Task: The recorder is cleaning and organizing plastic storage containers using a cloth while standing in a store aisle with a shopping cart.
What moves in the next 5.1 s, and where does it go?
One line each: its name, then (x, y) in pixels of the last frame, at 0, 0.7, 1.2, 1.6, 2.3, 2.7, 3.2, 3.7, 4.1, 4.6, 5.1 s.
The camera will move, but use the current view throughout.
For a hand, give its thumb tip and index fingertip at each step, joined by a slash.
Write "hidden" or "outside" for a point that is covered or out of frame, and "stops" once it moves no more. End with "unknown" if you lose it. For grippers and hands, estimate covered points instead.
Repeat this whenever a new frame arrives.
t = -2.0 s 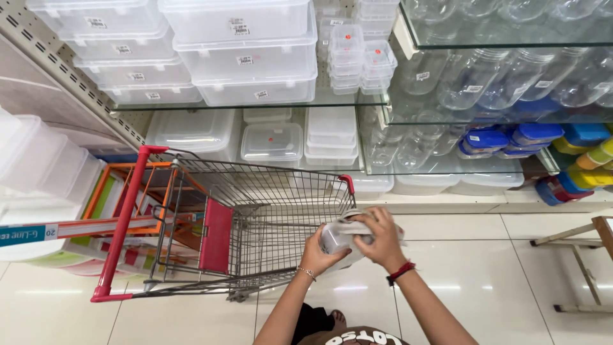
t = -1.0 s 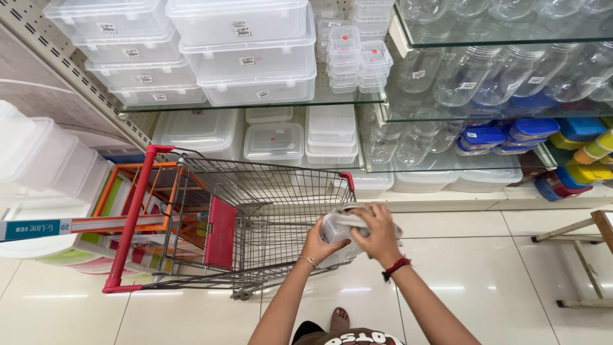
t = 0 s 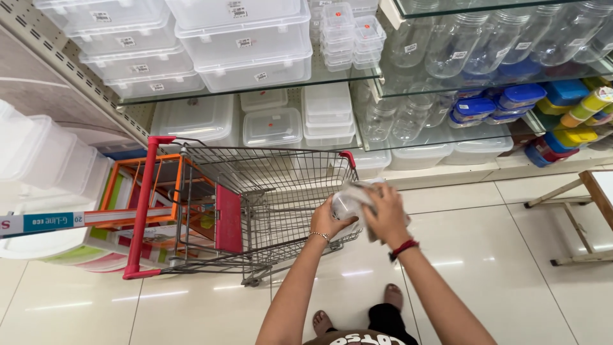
clear plastic compartment box: (352, 201) (347, 211) (349, 211) (348, 211) (341, 213) (336, 230) stops
grey cleaning cloth: (364, 201) (365, 189) (357, 206) (356, 212) (350, 222) (329, 253) (347, 206) (321, 227) (331, 219) (360, 214) (351, 215)
left hand: (357, 220)/(338, 197) (342, 243)/(328, 220) (340, 231)/(327, 212) (341, 231)/(328, 213) (333, 223)/(314, 219) (315, 249)/(308, 244) (322, 249)/(313, 243) (316, 246)/(309, 251) stops
right hand: (363, 209)/(363, 192) (344, 218)/(368, 185) (354, 219)/(363, 196) (360, 223)/(356, 203) (353, 229)/(358, 214) (337, 267)/(322, 249) (362, 217)/(350, 203) (337, 238)/(320, 225) (342, 233)/(330, 216) (362, 226)/(359, 208) (355, 228)/(350, 211)

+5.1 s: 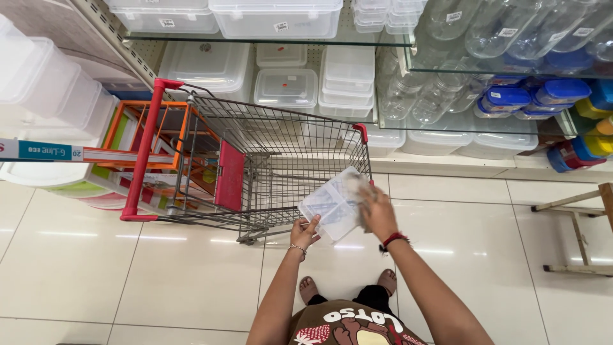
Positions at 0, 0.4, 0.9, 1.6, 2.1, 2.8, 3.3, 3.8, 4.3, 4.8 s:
clear plastic compartment box: (336, 205) (338, 203) (331, 198) (347, 177) (362, 201) (340, 183) (355, 203) (330, 182) (322, 171) (299, 171)
grey cleaning cloth: (359, 193) (340, 204) (348, 182) (389, 151) (358, 154) (337, 221) (357, 160) (358, 188) (326, 205) (350, 166)
left hand: (319, 217)/(311, 221) (319, 214)/(311, 219) (320, 196)/(314, 199) (327, 191)/(317, 188) (347, 209)/(336, 193) (312, 199)/(315, 195) (337, 204)/(330, 198) (309, 194)/(300, 192) (303, 192)/(303, 192) (290, 185)/(280, 186)
right hand: (362, 207)/(359, 189) (345, 225)/(339, 203) (355, 216)/(350, 181) (392, 170)/(393, 153) (357, 170)/(352, 154) (337, 233)/(333, 226) (353, 170)/(353, 163) (358, 196)/(359, 190) (326, 216)/(325, 208) (345, 165)/(348, 153)

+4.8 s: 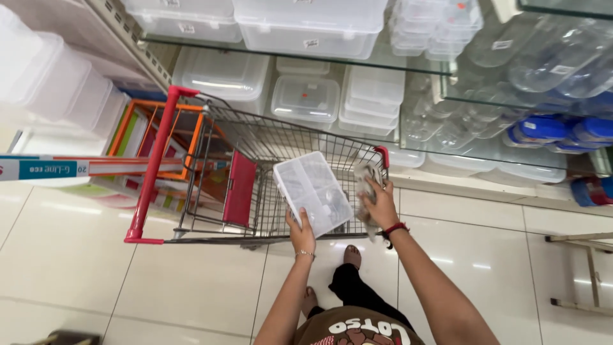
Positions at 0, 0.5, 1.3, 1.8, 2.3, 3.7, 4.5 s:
clear plastic compartment box: (312, 195) (338, 178) outside outside outside outside outside
left hand: (302, 210)/(291, 207) (317, 194)/(312, 189) outside outside outside outside outside
right hand: (361, 193)/(365, 179) (357, 186)/(360, 172) outside outside outside outside outside

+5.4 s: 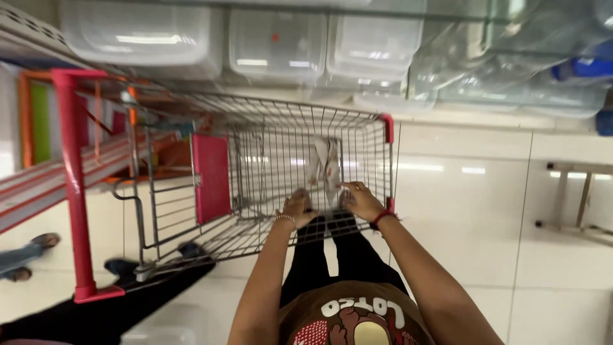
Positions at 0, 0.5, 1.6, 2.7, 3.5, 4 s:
grey cleaning cloth: (324, 171) (335, 174) (498, 237) stops
wire shopping cart with red handle: (259, 177) (259, 177) (268, 208) (460, 258) (564, 274) (586, 261)
left hand: (318, 215)/(305, 193) (322, 277)/(338, 255) (312, 241)/(294, 221) (439, 280)/(415, 256) (455, 278)/(411, 257) (479, 268)/(434, 253)
right hand: (345, 202)/(341, 183) (330, 202)/(334, 191) (357, 222)/(360, 230) (463, 261)/(471, 255) (469, 276)/(477, 256) (500, 262)/(502, 243)

